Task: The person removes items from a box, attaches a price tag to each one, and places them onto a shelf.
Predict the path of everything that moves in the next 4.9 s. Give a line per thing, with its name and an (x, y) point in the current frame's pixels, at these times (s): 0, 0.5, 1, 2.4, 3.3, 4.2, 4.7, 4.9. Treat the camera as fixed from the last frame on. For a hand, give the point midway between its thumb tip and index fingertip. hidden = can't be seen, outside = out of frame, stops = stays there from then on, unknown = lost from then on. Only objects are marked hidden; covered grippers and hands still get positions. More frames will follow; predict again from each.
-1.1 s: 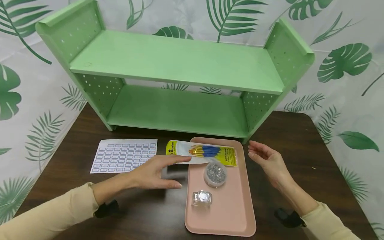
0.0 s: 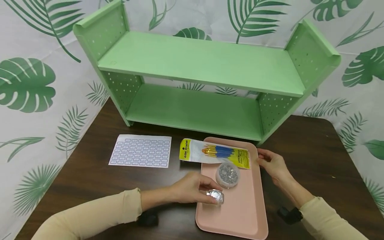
clear glass perfume bottle: (213, 198) (213, 188) (162, 164) (148, 172) stops
left hand: (221, 198) (217, 182) (165, 156) (149, 163) (120, 138) (122, 141) stops
right hand: (259, 155) (258, 155) (258, 154) (259, 154) (259, 154) (260, 154) (209, 142) (182, 143)

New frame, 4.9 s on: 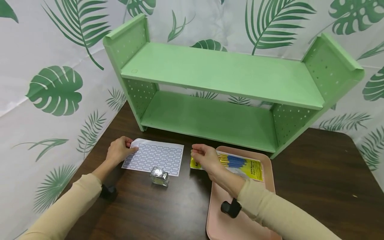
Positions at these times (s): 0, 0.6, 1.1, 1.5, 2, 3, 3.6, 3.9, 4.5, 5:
white sheet of blue-bordered labels: (154, 157) (154, 157) (154, 158) (156, 155) (158, 151) (166, 155) (166, 157) stops
left hand: (136, 145) (136, 145) (137, 146) (137, 144) (140, 143) (149, 140) (152, 141) stops
right hand: (194, 150) (186, 152) (182, 153) (185, 150) (190, 141) (156, 137) (158, 138) stops

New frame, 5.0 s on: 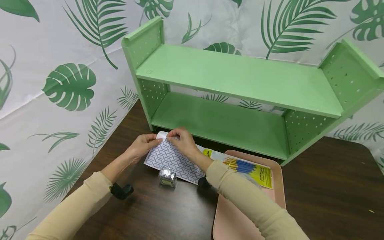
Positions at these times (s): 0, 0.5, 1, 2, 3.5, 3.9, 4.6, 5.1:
white sheet of blue-bordered labels: (176, 159) (170, 154) stops
small blue-bordered price sticker: (167, 138) (176, 135) (187, 145) (193, 166) (165, 183) stops
left hand: (164, 141) (155, 140) (151, 138) (192, 168) (163, 182) stops
right hand: (169, 137) (178, 133) (188, 146) (197, 164) (171, 184) stops

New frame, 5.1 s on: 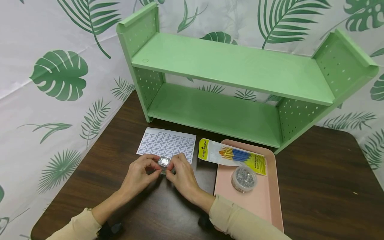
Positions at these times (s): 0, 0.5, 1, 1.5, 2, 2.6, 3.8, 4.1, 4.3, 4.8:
clear glass perfume bottle: (164, 166) (165, 165) (166, 166) (166, 165) (166, 167) (167, 165) (184, 41) (178, 41) stops
small blue-bordered price sticker: (163, 171) hidden hidden hidden hidden hidden (186, 37) (178, 36) stops
left hand: (161, 171) (161, 170) (161, 169) (162, 165) (152, 142) (140, 88) (143, 87) stops
right hand: (171, 172) (171, 167) (171, 165) (171, 164) (170, 167) (173, 163) (193, 35) (184, 33) stops

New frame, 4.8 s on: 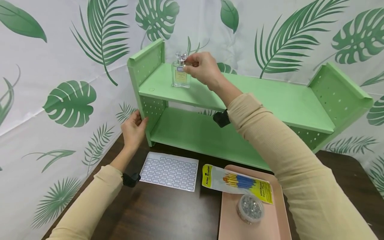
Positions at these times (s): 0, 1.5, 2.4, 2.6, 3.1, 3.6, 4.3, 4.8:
left hand: (148, 114) (148, 114) (147, 115) (147, 115) (147, 115) (147, 114) (145, 120) (170, 148)
right hand: (186, 66) (221, 70) (289, 169) (290, 179) (286, 191) stops

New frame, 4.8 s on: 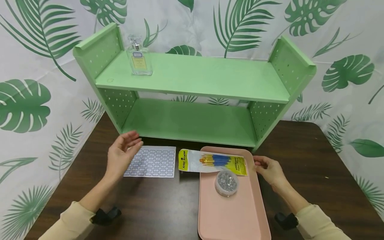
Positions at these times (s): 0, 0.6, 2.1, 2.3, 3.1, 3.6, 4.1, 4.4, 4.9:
round clear tub of metal pins: (227, 183) (227, 183) (226, 183) (226, 183) (226, 183) (226, 183) (227, 179) (211, 173) (166, 179)
left hand: (141, 138) (212, 175) (227, 181) (227, 181) (228, 181) (228, 182) (227, 179) (211, 172) (168, 178)

